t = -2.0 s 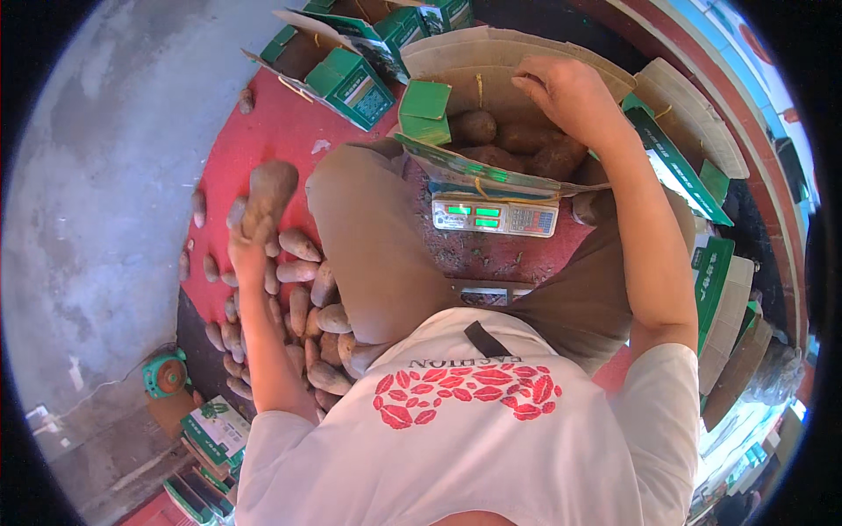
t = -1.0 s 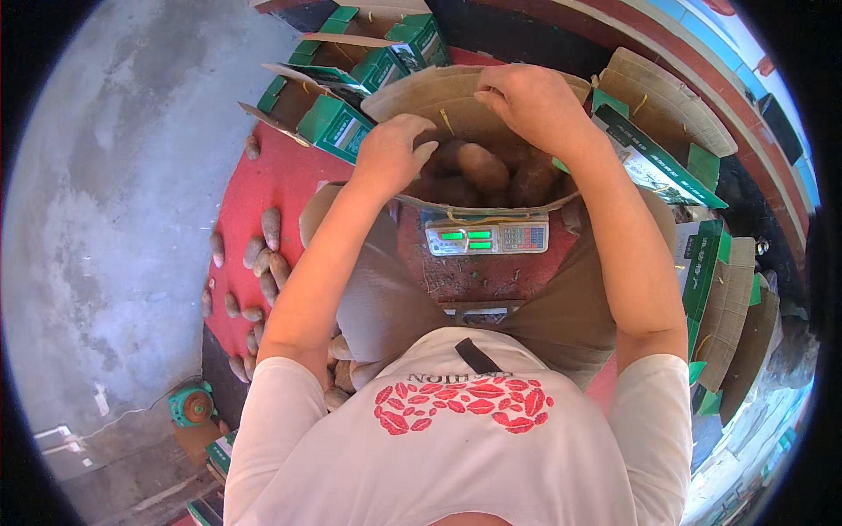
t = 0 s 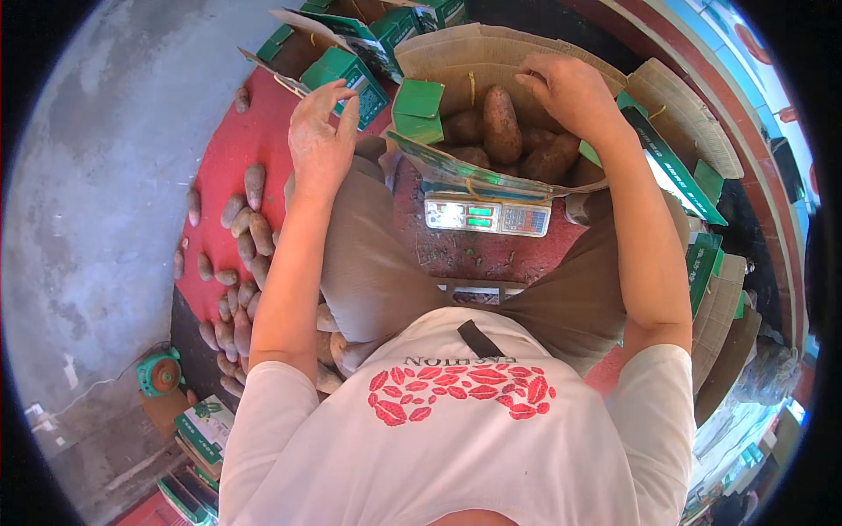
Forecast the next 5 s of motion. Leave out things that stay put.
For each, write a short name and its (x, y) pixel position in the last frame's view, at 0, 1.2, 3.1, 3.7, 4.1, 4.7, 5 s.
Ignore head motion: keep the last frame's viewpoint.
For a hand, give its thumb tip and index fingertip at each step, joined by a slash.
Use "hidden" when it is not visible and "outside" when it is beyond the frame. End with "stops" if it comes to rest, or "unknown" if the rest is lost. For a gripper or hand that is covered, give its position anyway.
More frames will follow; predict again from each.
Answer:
left hand: (358, 103)/(353, 96) (354, 105)/(352, 96) (403, 201)/(396, 190) (349, 232)/(345, 219) (396, 197)/(388, 184) (339, 259)/(327, 248) (350, 244)/(335, 234)
right hand: (526, 79)/(530, 74) (527, 69)/(527, 63) (540, 88)/(544, 82) (513, 92)/(518, 85) (514, 94)/(517, 86) (524, 83)/(529, 79) (527, 78)/(531, 75)

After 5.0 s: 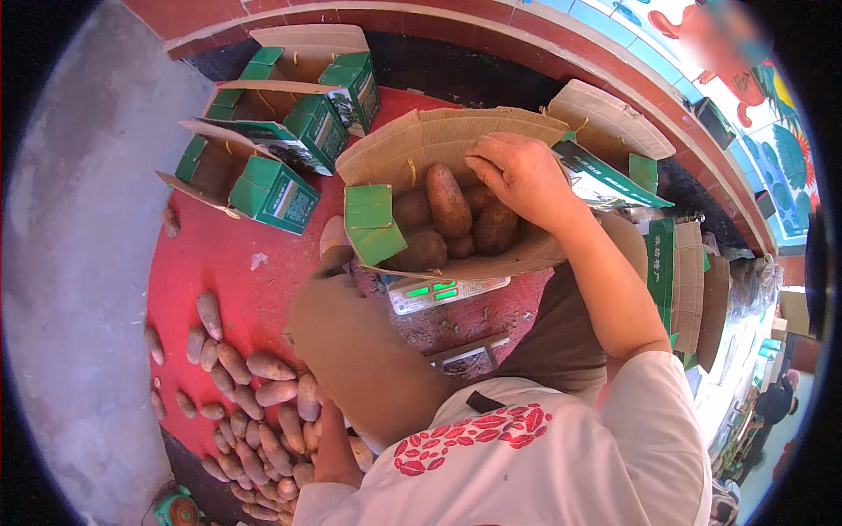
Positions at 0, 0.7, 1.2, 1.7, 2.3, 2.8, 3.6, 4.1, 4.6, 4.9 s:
small sweet potato: hidden (260, 367) (344, 222) (395, 234) stops
pair of empty green cardboard boxes: (684, 287) (684, 287) (684, 287) (684, 287) (684, 287) (684, 287) (684, 287) (671, 290) (670, 292) (658, 289)
left hand: (328, 355)/(309, 348) (268, 366)/(247, 360) (380, 261)/(359, 200) (409, 226)/(405, 176) (377, 231)/(351, 200) unknown
right hand: (479, 164)/(481, 157) (502, 153)/(502, 144) (520, 139)/(519, 134) (530, 140)/(529, 135) (534, 139)/(531, 131) (549, 128)/(547, 121) (662, 166)/(664, 159) (652, 285)/(655, 285) (686, 292)/(700, 286) (676, 302)/(683, 294)

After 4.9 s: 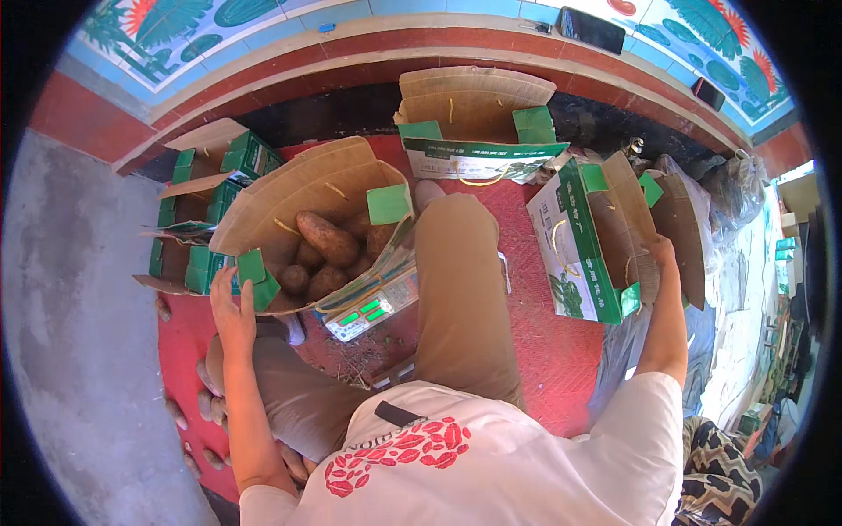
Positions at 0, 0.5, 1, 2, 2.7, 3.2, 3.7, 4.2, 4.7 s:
pair of empty green cardboard boxes: (616, 239) (631, 235) (677, 243) (99, 401) (174, 378) (196, 344) (203, 337) (191, 351) (185, 360)
left hand: (248, 285)/(234, 270) (252, 283)/(239, 270) (285, 263)/(270, 254) (169, 409)/(127, 442) (196, 429)/(197, 418) (209, 371)/(199, 372) (209, 379)/(203, 372) (217, 381)/(193, 392) (245, 331)/(223, 307)
right hand: (643, 245)/(649, 234) (660, 247)/(662, 244) (724, 274)/(729, 266) (77, 294)/(86, 273) (178, 369)/(179, 361) (214, 366)/(211, 354) (284, 272)/(276, 265) (387, 181)/(382, 167) (341, 169)/(336, 157)

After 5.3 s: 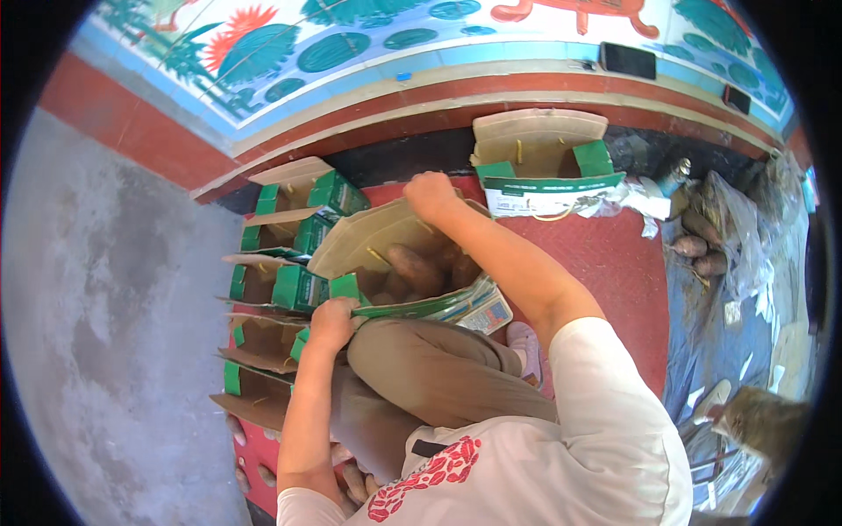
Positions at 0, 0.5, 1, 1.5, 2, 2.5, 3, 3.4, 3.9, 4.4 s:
green cardboard box of sweet potatoes: (405, 267) (451, 265) (616, 323) (676, 409) (641, 382) (641, 382) (641, 382) hidden hidden hidden
empty green cardboard box: (543, 167) (543, 167) (543, 167) (543, 167) (543, 167) (551, 182) (520, 210) (374, 245) (385, 287) (389, 275)
left hand: (362, 318)/(358, 311) (399, 315)/(398, 312) (570, 357)/(567, 356) (640, 382)/(637, 379) (389, 268)/(386, 252) (346, 287)/(343, 280) (335, 287)/(333, 282) (324, 287)/(319, 281) (314, 288)/(308, 282) (323, 281)/(313, 276)
right hand: (420, 196)/(419, 193) (492, 205)/(491, 202) (681, 294)/(684, 296) (732, 382)/(732, 383) (633, 237)/(629, 220) (574, 202)/(574, 200) (575, 167)/(576, 159) (460, 235)/(446, 234) (446, 277)/(434, 267) (450, 275)/(443, 270)

